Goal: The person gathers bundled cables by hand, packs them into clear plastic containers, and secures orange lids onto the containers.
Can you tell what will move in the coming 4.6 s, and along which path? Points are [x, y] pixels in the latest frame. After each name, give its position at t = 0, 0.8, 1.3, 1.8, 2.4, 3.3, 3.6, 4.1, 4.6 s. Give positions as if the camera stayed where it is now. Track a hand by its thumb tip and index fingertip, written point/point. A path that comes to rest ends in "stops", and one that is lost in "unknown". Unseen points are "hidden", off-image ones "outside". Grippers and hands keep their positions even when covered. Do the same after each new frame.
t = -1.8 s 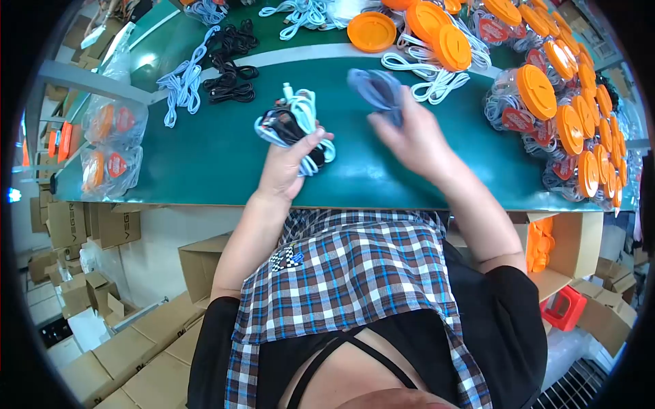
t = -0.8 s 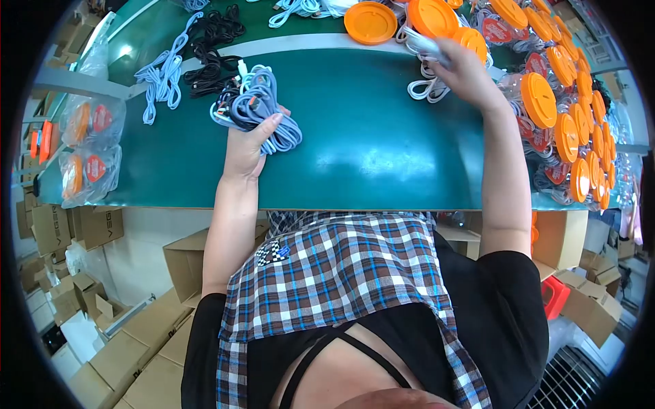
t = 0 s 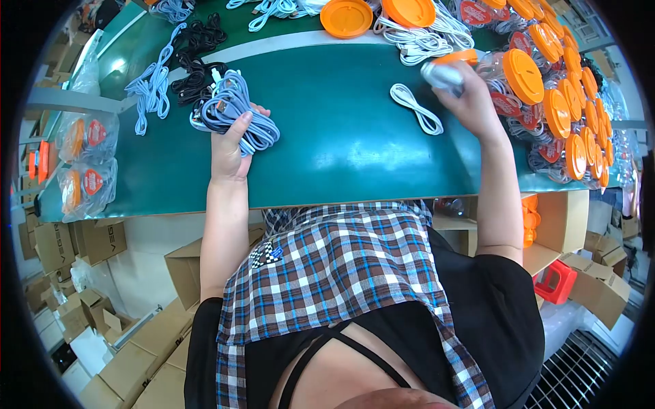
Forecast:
bunch of mixed coiled cables: [233, 112] [302, 158] [304, 140] [330, 109] [340, 124] [255, 100] [197, 94] [282, 57] [356, 84]
clear plastic jar with red label: hidden hidden hidden hidden hidden [510, 201] [310, 147] [317, 137] [338, 164]
left hand: [248, 115]/[242, 94] [289, 165]/[283, 121] [314, 184]/[315, 142] [326, 125]/[339, 102] [326, 137]/[342, 106] [278, 105]/[274, 87] [238, 119]/[217, 77] [314, 115]/[284, 54] [360, 146]/[343, 74]
right hand: [435, 90]/[429, 78] [317, 160]/[311, 155] [336, 173]/[332, 162] [504, 226]/[494, 224] [457, 201]/[458, 200] [511, 255]/[524, 193] [359, 182]/[347, 114] [332, 173]/[327, 115] [383, 159]/[363, 51]

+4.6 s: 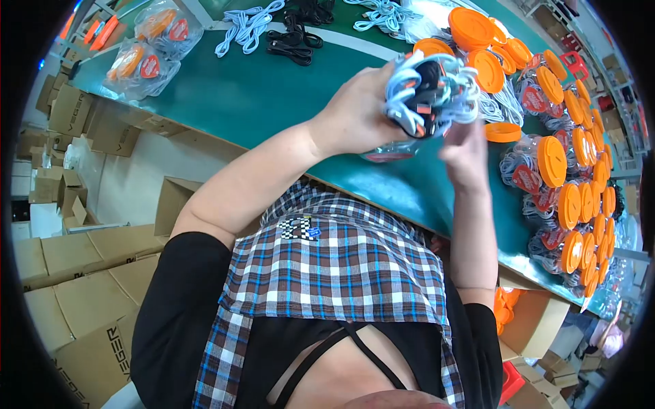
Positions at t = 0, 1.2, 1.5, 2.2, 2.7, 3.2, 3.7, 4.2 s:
bunch of mixed coiled cables: [432, 94] [384, 115] [373, 92] [350, 75] [349, 81] [329, 93] [325, 100] [328, 96]
clear plastic jar with red label: [391, 145] [377, 117] [372, 90] [349, 76] [347, 83] [332, 91] [332, 93] [342, 96]
orange lid: [433, 49] [433, 49] [433, 49] [430, 57] [408, 66] [347, 62] [359, 79] [354, 72]
left hand: [412, 142]/[428, 82] [379, 152]/[386, 88] [337, 100]/[332, 59] [347, 123]/[336, 50] [346, 123]/[322, 58] [343, 123]/[316, 60] [342, 124]/[320, 61] [347, 121]/[336, 56]
right hand: [428, 155]/[444, 79] [368, 123]/[363, 92] [376, 100]/[371, 57] [423, 64]/[440, 39] [399, 75]/[401, 35] [331, 90]/[309, 34] [296, 63]/[283, 28] [330, 86]/[322, 52]

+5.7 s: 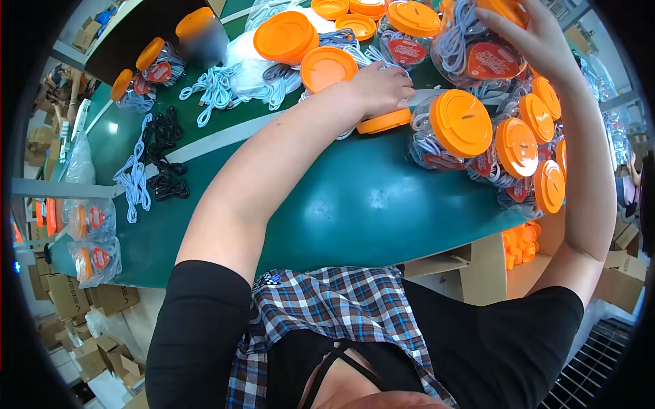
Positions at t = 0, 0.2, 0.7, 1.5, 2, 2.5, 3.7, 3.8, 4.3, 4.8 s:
bunch of mixed coiled cables: [463, 43] [445, 62] hidden hidden hidden hidden hidden hidden hidden hidden
clear plastic jar with red label: [477, 46] [460, 62] [431, 78] hidden hidden hidden hidden hidden hidden hidden
orange lid: [501, 12] [473, 30] [453, 62] hidden hidden hidden hidden hidden hidden hidden
bunch of light blue and mixed coiled cables: [133, 179] [133, 179] [133, 179] [133, 186] [138, 189] [122, 186] [131, 215] stops
coiled black cables: hidden hidden hidden hidden hidden hidden [162, 134] [158, 137] [165, 128] [146, 123]
left hand: [400, 102]/[412, 86] [393, 109]/[403, 94] [316, 154]/[325, 136] [136, 221]/[127, 219] [135, 220]/[130, 222] [125, 221]/[122, 223] [123, 214]/[129, 211] [123, 214]/[131, 211] unknown
right hand: [478, 17]/outside [456, 47]/[452, 18] [434, 51]/[430, 32] [132, 185]/[125, 186] [131, 185]/[126, 188] [116, 212]/[123, 203] [169, 120]/[160, 126] [166, 123]/[157, 130] [167, 115]/[163, 116] [149, 128]/[159, 115]

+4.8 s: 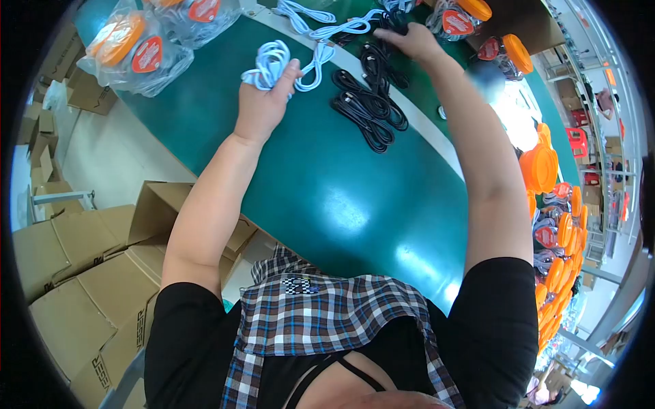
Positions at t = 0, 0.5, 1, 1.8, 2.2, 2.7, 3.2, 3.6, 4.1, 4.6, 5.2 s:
bunch of light blue and mixed coiled cables: [268, 66] [349, 182] [360, 184] [355, 155] [361, 159] [357, 156] [374, 189] [397, 261] [403, 232] [415, 204] [409, 195]
coiled black cables: [393, 24] [396, 133] hidden hidden hidden hidden hidden hidden hidden hidden hidden
coiled mint cables: hidden [466, 116] [466, 116] [469, 131] [450, 110] [463, 54] [459, 72] hidden hidden hidden hidden
stack of orange lids: [539, 169] [539, 169] [539, 169] [539, 169] [539, 169] [539, 169] [539, 169] [539, 169] [543, 174] [494, 144] [468, 154]
orange lid: hidden [521, 209] [521, 209] [521, 209] [521, 209] [521, 209] [521, 209] [521, 209] [521, 209] [485, 200] [467, 203]
left hand: [290, 64]/[297, 72] [359, 150]/[383, 132] [359, 197]/[383, 176] [373, 170]/[370, 163] [375, 173]/[370, 161] [373, 170]/[368, 153] [381, 187]/[384, 169] [405, 245]/[417, 244] [406, 247]/[423, 232] [425, 222]/[431, 210] [417, 218]/[421, 209]
right hand: [393, 33]/[406, 36] [405, 138]/[400, 136] [470, 142]/[463, 128] [480, 147]/[484, 135] [468, 123]/[467, 108] [459, 64]/[461, 64] [455, 86]/[455, 86] [404, 252]/[397, 244] [561, 202]/[570, 196] [519, 160]/[529, 152] [537, 184]/[539, 174]

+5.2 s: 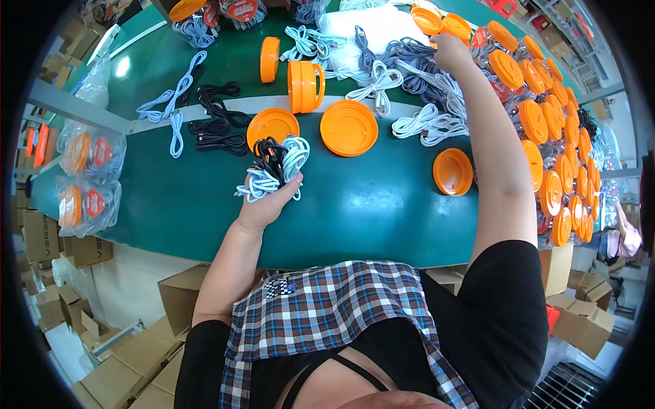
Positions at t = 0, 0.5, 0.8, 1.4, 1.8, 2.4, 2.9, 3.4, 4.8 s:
bunch of light blue and mixed coiled cables: [273, 168] [274, 167] [275, 167] [263, 161] [281, 185] [256, 179] [261, 174] [257, 176] [349, 252]
coiled gray cables: [422, 51] [425, 38] [419, 31] [348, 88] hidden hidden hidden hidden hidden
coiled white cables: [378, 86] [378, 86] [378, 86] [378, 86] [378, 86] [378, 86] [384, 80] [395, 55] hidden
left hand: [297, 179]/[297, 169] [298, 177]/[299, 167] [300, 176]/[301, 166] [292, 177]/[287, 151] [315, 206]/[306, 175] [280, 184]/[272, 157] [284, 187]/[278, 160] [278, 184]/[273, 162] [339, 249]/[360, 224]
right hand: [438, 53]/[434, 43] [433, 44]/[432, 38] [426, 40]/[425, 34] [346, 119]/[346, 105] [316, 225]/[314, 198] [359, 150]/[350, 142] [377, 85]/[391, 83] [386, 70]/[398, 70] [363, 246]/[349, 238]

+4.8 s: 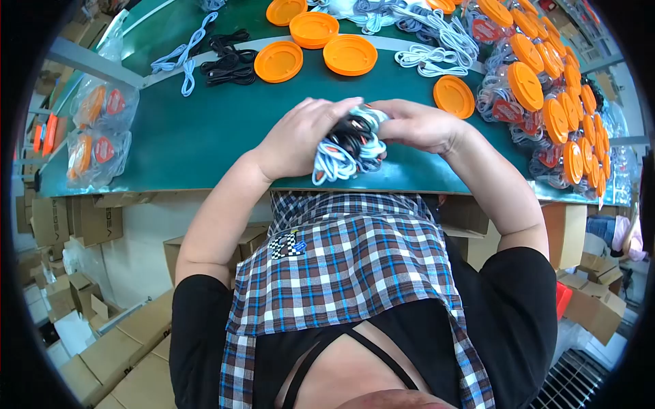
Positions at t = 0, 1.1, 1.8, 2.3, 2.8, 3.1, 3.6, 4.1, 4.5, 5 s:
bunch of light blue and mixed coiled cables: [349, 145] [356, 117] [323, 82] [318, 58] [386, 71] [361, 58] [347, 108] [301, 108] [321, 103] [324, 104]
orange lid: [350, 54] [350, 54] [350, 54] [350, 54] [350, 54] [350, 54] [350, 54] [350, 54] [344, 52] [386, 61]
clear plastic jar with red label: hidden hidden [497, 239] [365, 117] [371, 127] [370, 125] [340, 111] [303, 110] [321, 103] [322, 105]
left hand: [340, 149]/[359, 116] [344, 132]/[360, 107] [346, 105]/[348, 82] [357, 84]/[362, 63] [374, 89]/[374, 46] [380, 120]/[358, 58] [343, 154]/[322, 73] [309, 152]/[266, 69] [333, 148]/[321, 85] [339, 149]/[305, 66]
right hand: [362, 128]/[348, 131] [440, 191]/[446, 186] [503, 242]/[510, 245] [361, 138]/[382, 50] [371, 127]/[378, 49] [335, 97]/[324, 17] [338, 121]/[316, 96] [308, 129]/[283, 91] [349, 70]/[346, 33] [399, 95]/[369, 35]

